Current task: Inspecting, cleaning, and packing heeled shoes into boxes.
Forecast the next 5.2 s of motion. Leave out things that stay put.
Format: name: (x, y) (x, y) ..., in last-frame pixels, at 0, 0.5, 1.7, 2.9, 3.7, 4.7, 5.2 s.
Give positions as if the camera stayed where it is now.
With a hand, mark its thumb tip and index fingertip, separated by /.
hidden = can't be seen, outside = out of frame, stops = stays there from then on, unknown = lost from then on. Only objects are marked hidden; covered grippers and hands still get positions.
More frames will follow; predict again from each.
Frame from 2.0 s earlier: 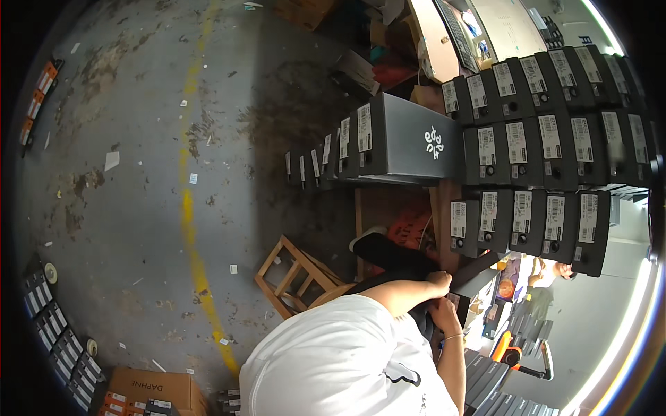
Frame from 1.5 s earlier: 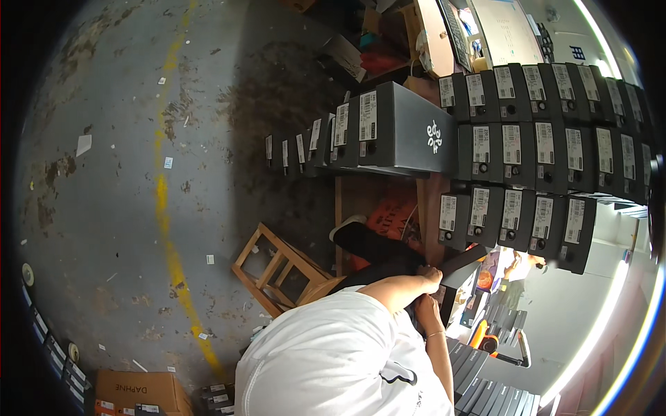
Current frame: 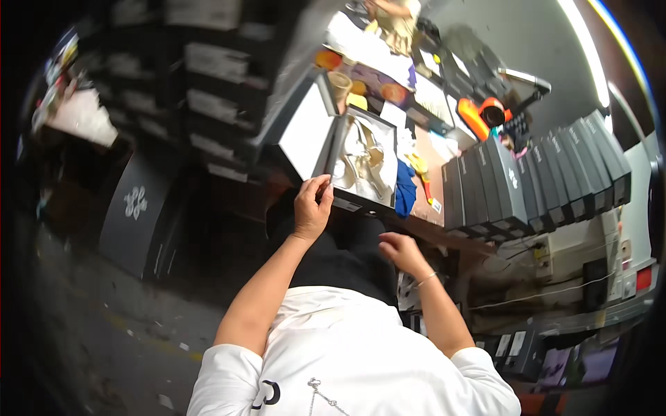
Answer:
black shoe box with white interior: (364, 163) (364, 163) (364, 163) (364, 163) (357, 171) (378, 152) (378, 152)
silver glitter heeled shoe: (352, 161) (346, 161) (323, 153) (319, 141) (319, 141) (325, 143) (328, 122)
silver glitter heeled shoe: (375, 166) (369, 168) (342, 168) (430, 188) stops
white shoe wrapping bag: hidden (418, 116) (418, 116) (369, 154) (437, 131) (445, 151) (445, 151)
white foam toe insert: hidden hidden hidden hidden (356, 200) (392, 166) (402, 161)
left hand: (330, 186)/(328, 177) (360, 193)/(358, 185) (332, 156)/(336, 160) (348, 171)/(354, 158) (336, 192)/(336, 189) (325, 142)/(301, 125) (337, 118)/(336, 122)
right hand: (381, 243)/(380, 237) (378, 166)/(379, 159) (347, 199)/(355, 190) (365, 178)/(366, 156) (438, 135)/(447, 119) (399, 162)/(390, 165) (406, 166)/(402, 151)

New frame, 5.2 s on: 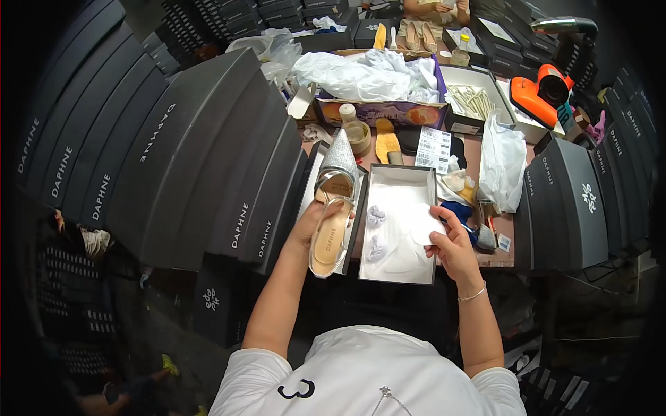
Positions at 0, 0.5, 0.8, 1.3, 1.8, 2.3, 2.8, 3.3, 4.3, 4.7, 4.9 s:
silver glitter heeled shoe: (334, 208) (348, 232) (358, 241) (366, 250) (341, 264) (330, 268) (348, 277) (340, 230) (350, 248) (342, 258) (348, 256)
white foam toe insert: (427, 227) (354, 248) (357, 264) (371, 239) (342, 274) (331, 274) hidden hidden hidden hidden hidden
large white wrapping sheet: (349, 76) (349, 76) (349, 76) (349, 76) (349, 76) (349, 76) (349, 76) (349, 76) (348, 60) (350, 69) (342, 70)
left hand: (340, 202)/(347, 199) (330, 219)/(351, 216) (309, 220)/(365, 221) (337, 235)/(365, 231) (317, 255)/(345, 251) (307, 256)/(331, 254) (324, 258)/(349, 255) (318, 216)/(345, 219) (329, 240)/(346, 240) (326, 257)/(333, 256) (328, 256)/(339, 260)
right hand: (429, 235)/(427, 211) (370, 246)/(355, 247) (370, 266)/(358, 259) (377, 254)/(373, 225) (346, 290)/(346, 261) (342, 294)/(341, 274) (345, 260)/(349, 254) (396, 268)/(394, 252) (378, 64)/(386, 64) (335, 115)/(333, 114) (336, 93)/(337, 82)

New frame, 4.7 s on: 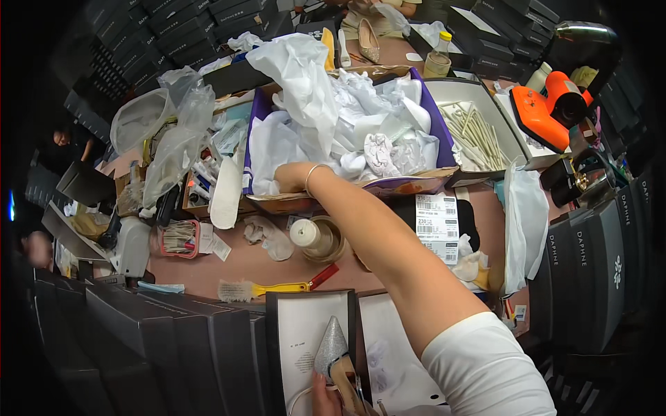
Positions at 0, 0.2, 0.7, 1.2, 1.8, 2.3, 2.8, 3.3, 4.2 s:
silver glitter heeled shoe: (341, 372) (346, 371) (347, 370) (341, 374) outside stops
white foam toe insert: hidden hidden hidden hidden hidden (407, 379) (475, 378) (405, 333) hidden
crumpled paper ball: (375, 354) (375, 354) (375, 354) (375, 354) (375, 354) (390, 336) (406, 318) (308, 394) (322, 399)
crumpled paper ball: (380, 379) (380, 379) (380, 379) (380, 379) (380, 379) (367, 389) (349, 403) outside hidden
ribbed translucent foam sheet: (419, 372) (419, 372) (419, 372) (419, 372) (419, 372) (419, 372) (417, 382) outside (373, 398)
large white wrapping sheet: (291, 114) (280, 126) (270, 136) (290, 137) hidden hidden hidden hidden hidden
left hand: (324, 379)/(329, 371) (326, 379)/(339, 378) (327, 377)/(341, 379) (309, 370)/(334, 358) outside/(329, 405) (383, 372)/(384, 349) (405, 332)/(395, 309) (339, 412)/(313, 395) (342, 413)/(315, 399)
right hand: (283, 192)/(281, 187) (277, 168)/(275, 144) (265, 189)/(275, 189) (284, 172)/(282, 166) (416, 322)/(414, 321) (419, 380)/(418, 370) (476, 377)/(475, 368) (417, 337)/(416, 331) (433, 287)/(430, 284)

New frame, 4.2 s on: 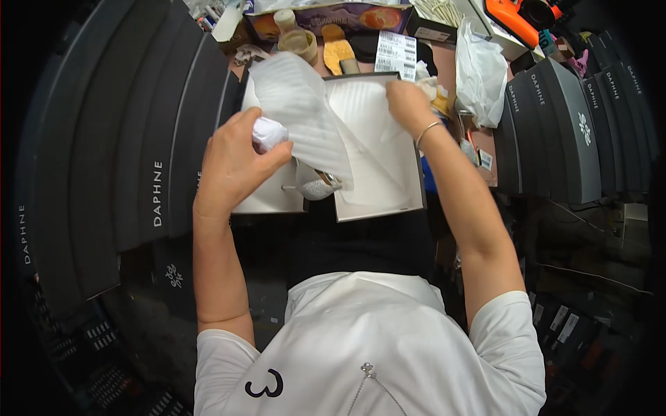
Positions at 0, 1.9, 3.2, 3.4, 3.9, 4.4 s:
crumpled paper ball: (268, 132) (270, 153) (371, 93) (251, 90) (349, 122) (365, 104)
crumpled paper ball: hidden hidden (366, 124) (281, 110) (361, 140) (363, 132)
ribbed translucent foam sheet: (317, 125) (346, 126) (394, 140) (409, 121) (396, 133) (372, 146)
left hand: (285, 146)/(262, 134) (282, 163)/(259, 156) (378, 93)/(379, 105) (249, 78)/(274, 65) (346, 111)/(339, 105) (323, 116)/(309, 113)
right hand: (391, 93)/(389, 95) (356, 142)/(362, 135) (402, 176)/(439, 97) (372, 128)/(366, 107) (402, 178)/(401, 163) (406, 123)/(412, 121)

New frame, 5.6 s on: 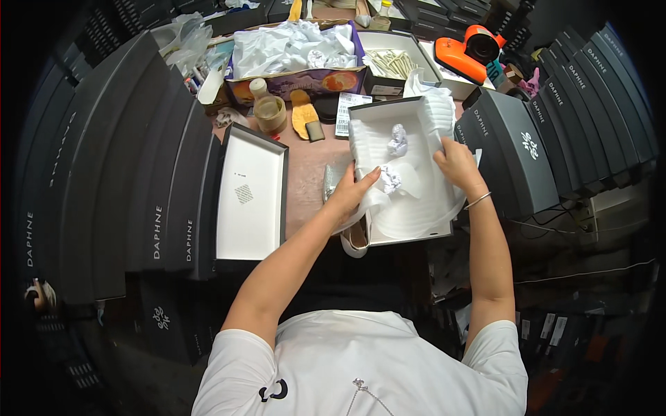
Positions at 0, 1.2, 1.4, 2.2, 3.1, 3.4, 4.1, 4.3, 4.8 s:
black shoe box with white interior: (401, 172) (395, 160) (383, 161) (330, 181) (333, 177) (346, 177) (321, 183) stops
silver glitter heeled shoe: (346, 213) (358, 222) (359, 219) (259, 246) (274, 210) (281, 206) (244, 221) (266, 227) (299, 238)
ribbed translucent foam sheet: (406, 187) (391, 149) (380, 151) (314, 173) (367, 153) (351, 167) (324, 168) (324, 175) (324, 175)
left hand: (380, 169)/(366, 160) (355, 236)/(355, 233) (358, 225)/(357, 225) (265, 245)/(283, 235) (280, 216)/(291, 218) (287, 206)/(302, 208) (241, 212)/(262, 211) (263, 215)/(286, 213) (273, 228)/(304, 220)
right hand: (439, 150)/(444, 150) (371, 186)/(375, 185) (360, 184)/(366, 187) (290, 199)/(304, 195) (361, 172)/(364, 145) (392, 176)/(391, 175) (351, 186)/(345, 165) (348, 187)/(335, 168) (343, 171)/(343, 155)

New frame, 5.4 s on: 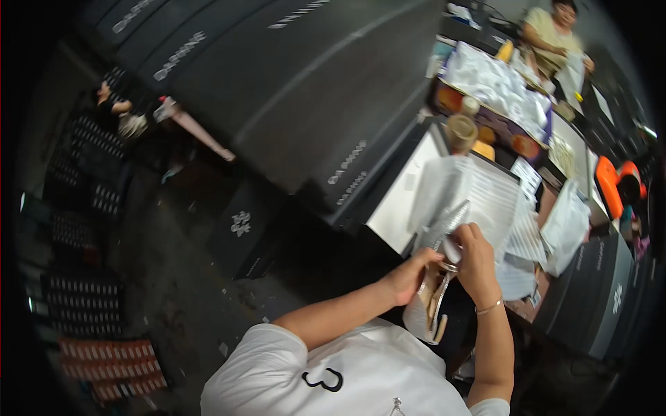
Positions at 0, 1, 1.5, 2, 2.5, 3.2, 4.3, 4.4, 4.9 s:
silver glitter heeled shoe: (437, 276) (438, 288) (427, 272) (427, 246) (432, 260) (428, 267) (422, 254) (428, 254) (436, 279)
white foam toe insert: (451, 250) (437, 251) (429, 252) (432, 225) (432, 236) (433, 253) (425, 236) (430, 238) hidden
crumpled paper ball: (477, 242) (477, 242) (477, 242) (464, 236) (441, 250) (441, 277) (430, 250) (433, 252) (444, 260)
left hand: (438, 252)/(449, 256) (446, 264)/(444, 258) (422, 264)/(439, 267) (409, 217)/(439, 235) (426, 247)/(445, 261) (426, 272)/(440, 261) (408, 248)/(434, 247) (413, 252)/(439, 252) (441, 280)/(452, 283)
right hand: (454, 247)/(457, 239) (453, 269)/(464, 233) (441, 253)/(453, 249) (465, 245)/(466, 233) (440, 257)/(444, 242) (440, 290)/(441, 263) (424, 255)/(436, 251) (426, 262)/(442, 254) (430, 270)/(473, 214)

